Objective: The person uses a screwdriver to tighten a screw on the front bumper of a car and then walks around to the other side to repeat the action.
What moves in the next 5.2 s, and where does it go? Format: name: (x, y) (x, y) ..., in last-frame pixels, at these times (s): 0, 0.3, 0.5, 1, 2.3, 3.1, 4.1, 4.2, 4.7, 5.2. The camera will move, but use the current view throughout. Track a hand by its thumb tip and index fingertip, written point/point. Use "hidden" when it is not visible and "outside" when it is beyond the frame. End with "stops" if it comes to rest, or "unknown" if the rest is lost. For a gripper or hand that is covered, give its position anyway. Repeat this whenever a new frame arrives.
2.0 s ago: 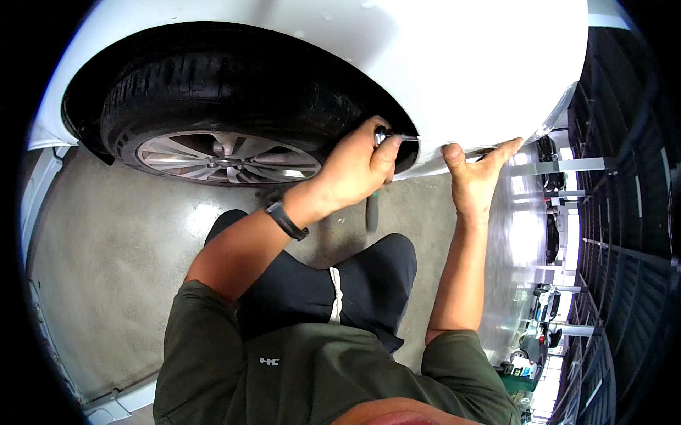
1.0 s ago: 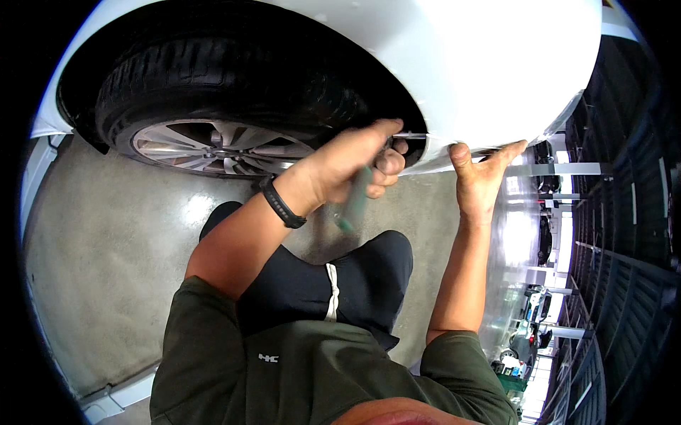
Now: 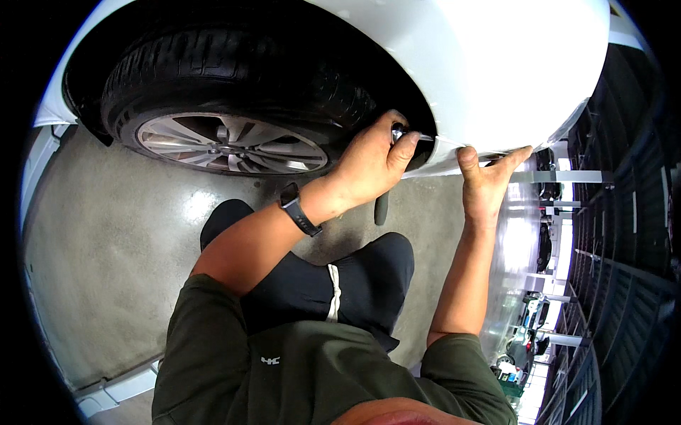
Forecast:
ratchet wrench with black and green handle: (385, 181) (386, 190) (396, 191) (428, 183) (418, 183) (439, 180) (420, 189) (418, 191) (426, 195) (418, 193)
left hand: (417, 132)/(406, 135) (419, 131)/(410, 147) (428, 129)/(423, 151) (447, 126)/(446, 155) (438, 135)/(438, 147) (440, 134)/(449, 155) (434, 139)/(432, 133) (436, 143)/(434, 138) (438, 140)/(438, 146) (436, 147)/(433, 139)
right hand: (453, 152)/(528, 149) (454, 153)/(531, 152) (466, 153)/(533, 142) (491, 151)/(521, 130) (493, 160)/(521, 126) (497, 161)/(527, 129) (487, 159)/(526, 131) (487, 160)/(525, 130) (491, 157)/(527, 129) (489, 163)/(526, 127)

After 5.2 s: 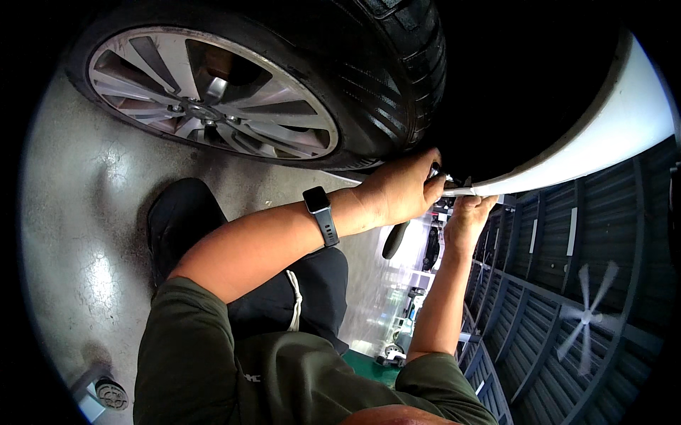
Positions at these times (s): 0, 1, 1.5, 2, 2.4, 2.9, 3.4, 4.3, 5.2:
ratchet wrench with black and green handle: (409, 215) (411, 216) (407, 213) (406, 212) (407, 207) (408, 203) (380, 213) (395, 235) (385, 201)
left hand: (440, 181)/(434, 170) (441, 176)/(434, 170) (437, 180)/(433, 170) (437, 182)/(433, 170) (435, 182)/(434, 168) (436, 183)/(436, 166) (412, 191)/(419, 188) (423, 219)/(439, 187) (438, 186)/(425, 173)
right hand: (475, 204)/(496, 175) (472, 201)/(493, 178) (475, 203)/(494, 176) (472, 201)/(491, 177) (475, 200)/(492, 177) (475, 200)/(490, 176) (478, 198)/(493, 176) (470, 199)/(488, 176) (352, 225)/(357, 208)

